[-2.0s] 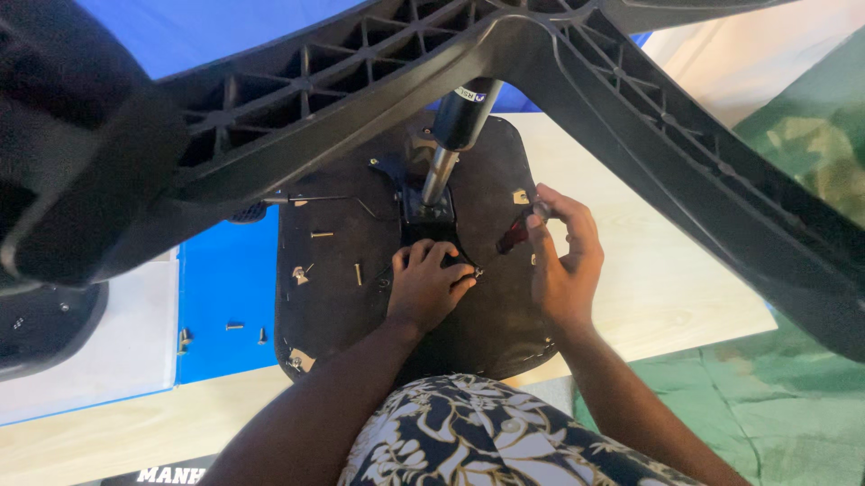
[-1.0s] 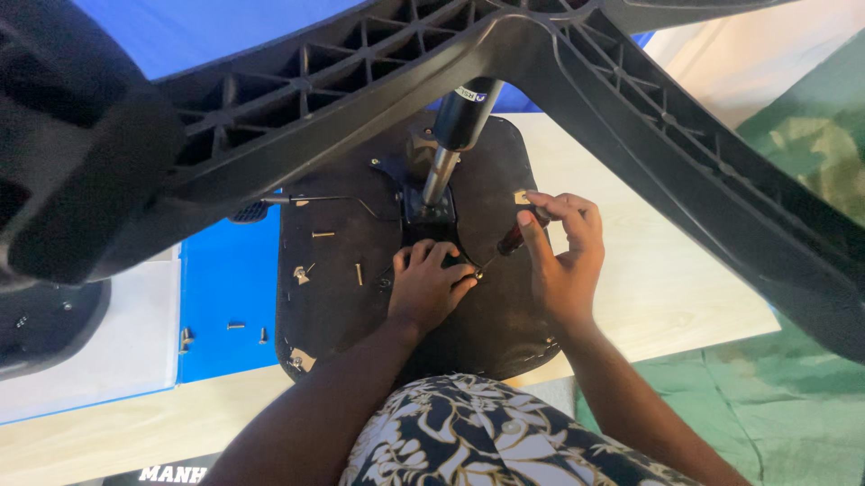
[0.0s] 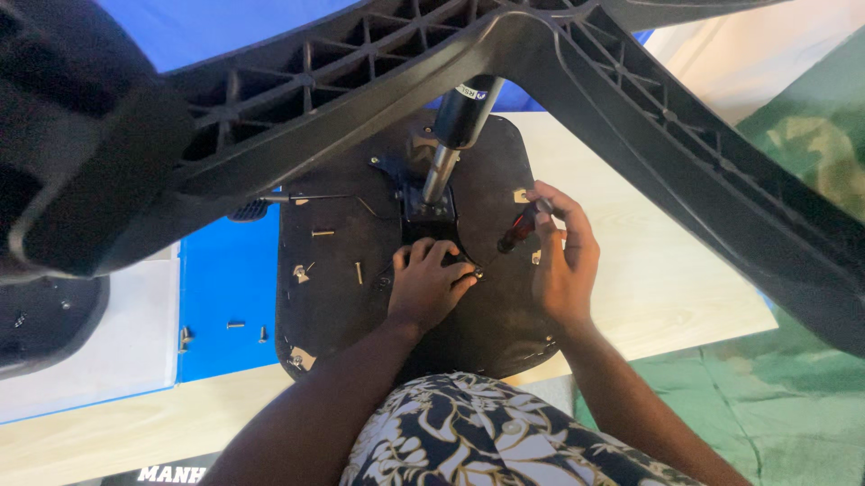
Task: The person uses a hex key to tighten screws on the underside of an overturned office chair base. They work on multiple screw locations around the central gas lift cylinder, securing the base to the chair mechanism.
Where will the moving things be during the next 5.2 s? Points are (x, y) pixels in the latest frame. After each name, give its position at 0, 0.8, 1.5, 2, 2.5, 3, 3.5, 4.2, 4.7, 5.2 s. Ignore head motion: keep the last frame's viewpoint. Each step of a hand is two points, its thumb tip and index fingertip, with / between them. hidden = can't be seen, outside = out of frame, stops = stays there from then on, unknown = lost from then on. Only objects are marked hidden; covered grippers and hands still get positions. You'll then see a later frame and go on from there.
screwdriver with dark red and black handle: (516, 232) (511, 239) (512, 239) (511, 242) (516, 239) (514, 242) (537, 247) (493, 255) (508, 260) (519, 273)
left hand: (473, 283)/(469, 272) (472, 284)/(469, 271) (473, 284)/(468, 271) (472, 284)/(468, 271) (472, 284)/(469, 272) (472, 282)/(470, 269) (472, 282)/(473, 268) (471, 280)/(462, 260) (471, 280)/(461, 257) (472, 281)/(461, 253)
right hand: (543, 212)/(534, 191) (522, 221)/(525, 202) (528, 219)/(531, 196) (523, 220)/(528, 197) (527, 217)/(532, 198) (525, 215)/(523, 195) (548, 214)/(564, 184) (480, 268)/(493, 256) (490, 271)/(504, 269) (503, 283)/(514, 273)

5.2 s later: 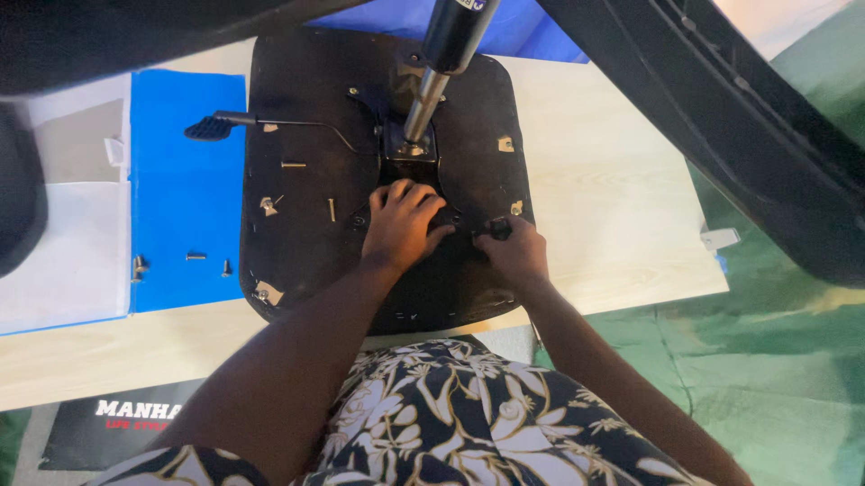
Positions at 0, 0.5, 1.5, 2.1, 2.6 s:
screwdriver with dark red and black handle: (497, 228) (477, 244) (415, 218) (392, 244) (398, 244)
left hand: (449, 232)/(440, 202) (420, 259)/(417, 241) (277, 282)/(268, 272) (364, 283)/(347, 272) (377, 283)/(363, 271)
right hand: (480, 238)/(492, 228) (474, 210)/(477, 182) (401, 224)/(407, 187) (392, 237)/(398, 204) (398, 239)/(402, 205)

